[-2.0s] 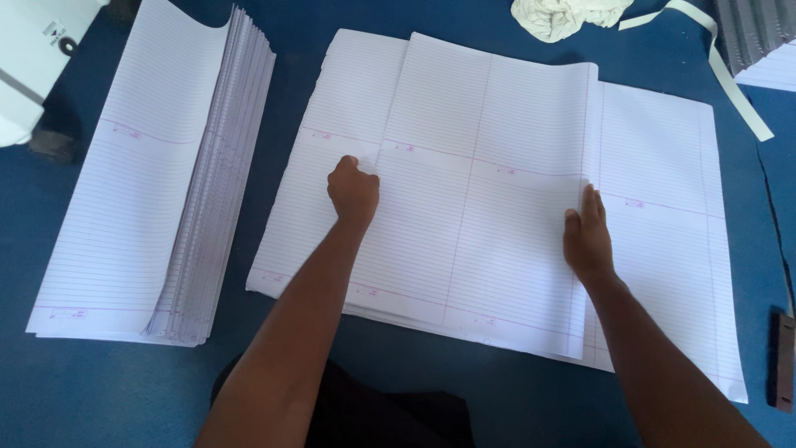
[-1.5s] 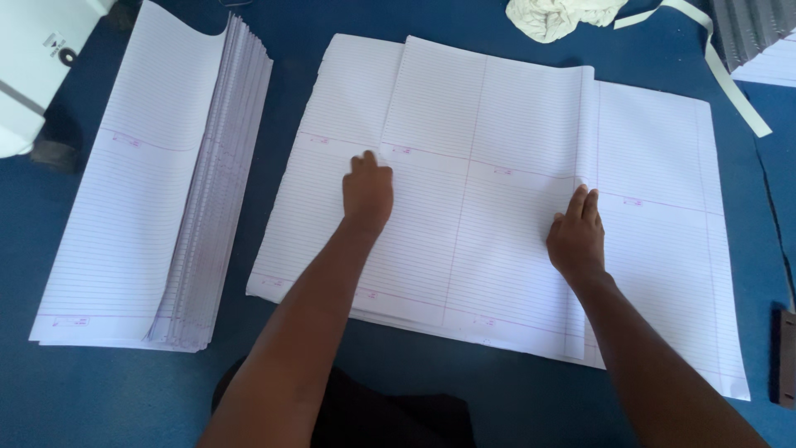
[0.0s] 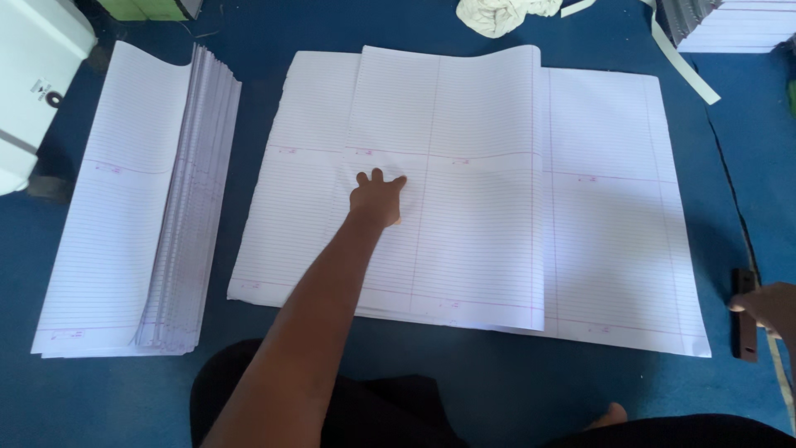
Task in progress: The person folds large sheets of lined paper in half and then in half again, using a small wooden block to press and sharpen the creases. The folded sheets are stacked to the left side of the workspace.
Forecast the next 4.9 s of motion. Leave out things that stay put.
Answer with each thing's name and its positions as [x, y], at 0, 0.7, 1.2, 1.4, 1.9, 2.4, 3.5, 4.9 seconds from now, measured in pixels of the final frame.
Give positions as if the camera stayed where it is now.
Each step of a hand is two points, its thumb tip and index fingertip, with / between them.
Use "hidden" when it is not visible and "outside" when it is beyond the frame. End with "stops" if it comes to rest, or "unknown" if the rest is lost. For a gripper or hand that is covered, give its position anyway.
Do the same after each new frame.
small dark wooden block: [744, 315] [597, 214] [532, 248] [541, 253] [550, 216] [551, 164] [549, 81] [551, 139]
left hand: [389, 219]/[402, 177] [389, 219]/[402, 176] [391, 219]/[403, 176] [389, 217]/[404, 176] [390, 209]/[404, 178] [389, 209]/[401, 179] [393, 197]/[404, 170] [392, 198]/[406, 174]
right hand: [721, 299]/[731, 306] [598, 228]/[592, 207] [550, 267]/[521, 248] [559, 268]/[527, 251] [566, 240]/[543, 212] [563, 182]/[548, 162] [555, 103]/[549, 81] [563, 159]/[540, 134]

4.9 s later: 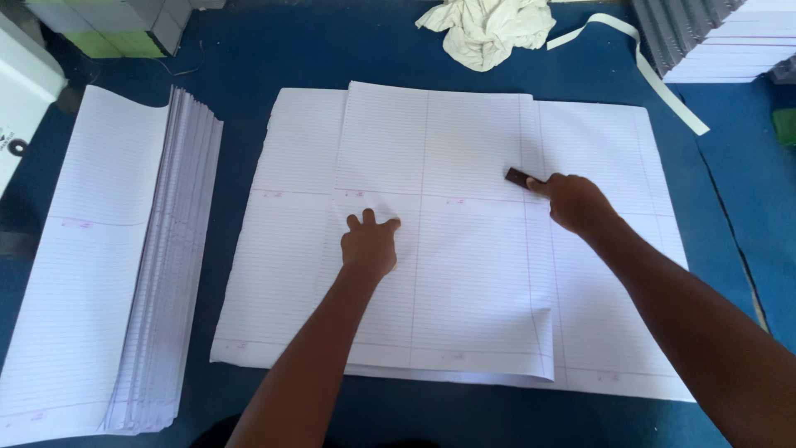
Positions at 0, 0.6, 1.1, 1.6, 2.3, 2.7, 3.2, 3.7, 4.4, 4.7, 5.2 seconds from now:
folded lined paper sheets: [428, 224] [430, 222] [428, 224] [431, 222] [426, 224] [428, 221] [426, 225] [463, 233] [440, 231] [432, 234] [428, 234]
small dark wooden block: [542, 188] [538, 286] [546, 357] [550, 372] [621, 293] stops
left hand: [381, 248]/[395, 221] [383, 252]/[393, 221] [386, 265]/[388, 222] [382, 258]/[375, 227] [372, 248]/[363, 227] [343, 248]/[322, 234] [324, 243]/[319, 233] [365, 249]/[364, 238] [380, 251]/[364, 241] [402, 261]/[363, 247] [400, 274]/[357, 246]
right hand: [554, 203]/[529, 178] [565, 307]/[526, 282] [564, 371]/[522, 351] [572, 387]/[531, 366] [623, 306]/[628, 277] [607, 289]/[617, 264] [538, 268]/[555, 254] [551, 250]/[561, 253] [432, 271]/[454, 247] [436, 282]/[424, 264] [463, 241]/[484, 214]

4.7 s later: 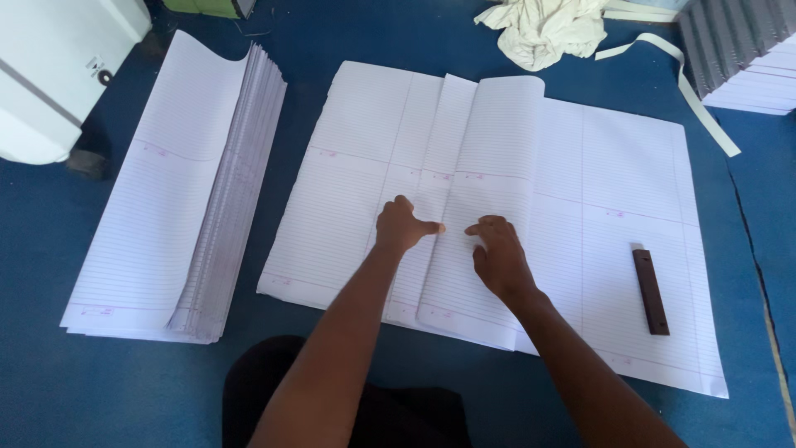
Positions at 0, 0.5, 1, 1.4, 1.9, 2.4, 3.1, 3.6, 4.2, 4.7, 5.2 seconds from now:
folded lined paper sheets: [479, 209] [474, 209] [471, 206] [468, 205] stops
left hand: [445, 231]/[408, 215] [441, 243]/[404, 212] [426, 245]/[408, 209] [422, 242]/[409, 208] [407, 225]/[410, 211] [405, 228]/[413, 217] [407, 226]/[413, 210] [408, 224]/[414, 217] [428, 222]/[428, 222] [430, 230]/[439, 200] [429, 236]/[456, 195]
right hand: [479, 251]/[470, 233] [507, 219]/[530, 198] [498, 217]/[512, 199] [503, 217]/[518, 197] [493, 217]/[510, 196] [486, 219]/[506, 197] [484, 220]/[506, 198] [481, 221]/[506, 199] [493, 216]/[510, 199] [603, 256]/[625, 242] [637, 309]/[650, 289]

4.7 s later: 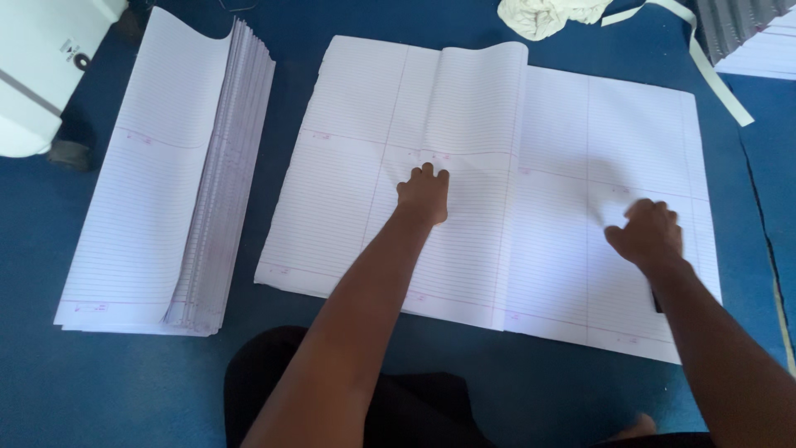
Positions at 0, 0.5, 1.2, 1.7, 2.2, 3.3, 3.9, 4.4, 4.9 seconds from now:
small dark wooden block: [654, 289] [660, 272] [564, 196] [502, 206] [509, 193] [517, 95] [514, 56] [512, 34] [518, 69]
left hand: [430, 213]/[439, 181] [430, 219]/[456, 176] [433, 217]/[457, 176] [433, 218]/[455, 177] [436, 204]/[450, 178] [437, 202]/[453, 174] stops
right hand: [610, 233]/[633, 218] [644, 286]/[658, 266] [573, 224]/[568, 194] [526, 234]/[493, 216] [530, 226]/[499, 208] [532, 136]/[510, 123] [536, 108]/[513, 89] [536, 80]/[517, 63] [544, 112]/[522, 92]

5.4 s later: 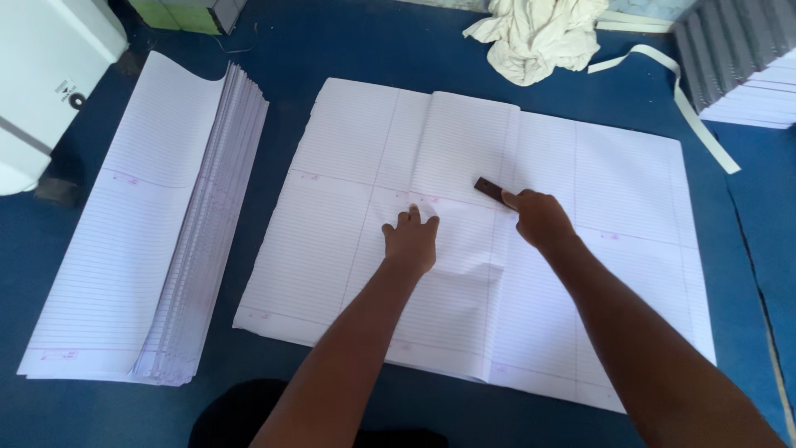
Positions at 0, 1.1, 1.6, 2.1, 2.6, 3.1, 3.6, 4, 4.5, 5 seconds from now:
small dark wooden block: [507, 199] [495, 295] [486, 346] [484, 369] [489, 373] [619, 324] [727, 338] [753, 358] [756, 364] [758, 365]
left hand: [421, 244]/[432, 219] [425, 248]/[425, 225] [423, 249]/[423, 226] [416, 258]/[419, 248] [430, 301]/[426, 257] [433, 305]/[428, 257] [423, 303]/[426, 258] [427, 306]/[428, 263] [515, 309]/[492, 263] [493, 265]/[488, 242]
right hand: [524, 216]/[505, 190] [517, 309]/[487, 282] [509, 361]/[481, 330] [508, 384]/[477, 355] [507, 385]/[479, 356] [637, 338]/[612, 314] [725, 352]/[725, 327] [748, 370]/[762, 347] [740, 350]/[755, 336] [728, 330]/[744, 320]

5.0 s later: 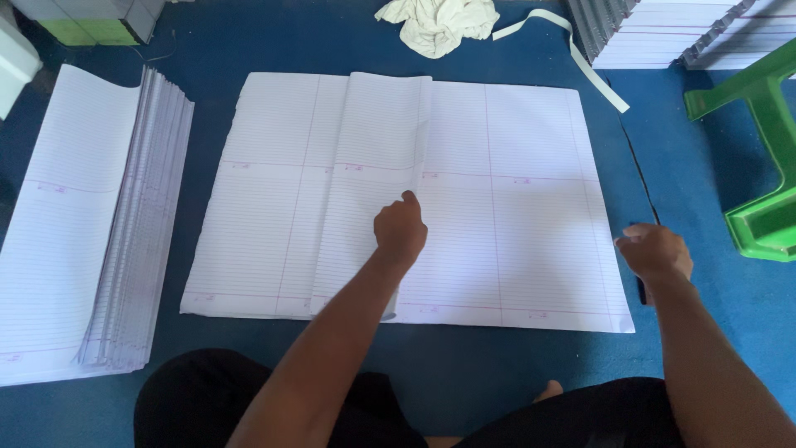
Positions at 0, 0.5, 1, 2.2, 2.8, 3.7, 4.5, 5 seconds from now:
folded lined paper sheets: [374, 192] [388, 182] [408, 180] [380, 192] [355, 189] [102, 152] outside [23, 227]
left hand: [412, 223]/[405, 203] [409, 182]/[404, 178] [382, 179]/[388, 163] [351, 224]/[336, 208] [317, 217]/[307, 190] [58, 196]/[50, 166] outside outside
right hand: [618, 243]/[631, 233] [568, 227]/[577, 216] [543, 236]/[556, 225] [416, 225]/[438, 228] [380, 218]/[394, 205] [132, 199]/[159, 180] [8, 282]/[47, 231] [43, 284]/[78, 246]

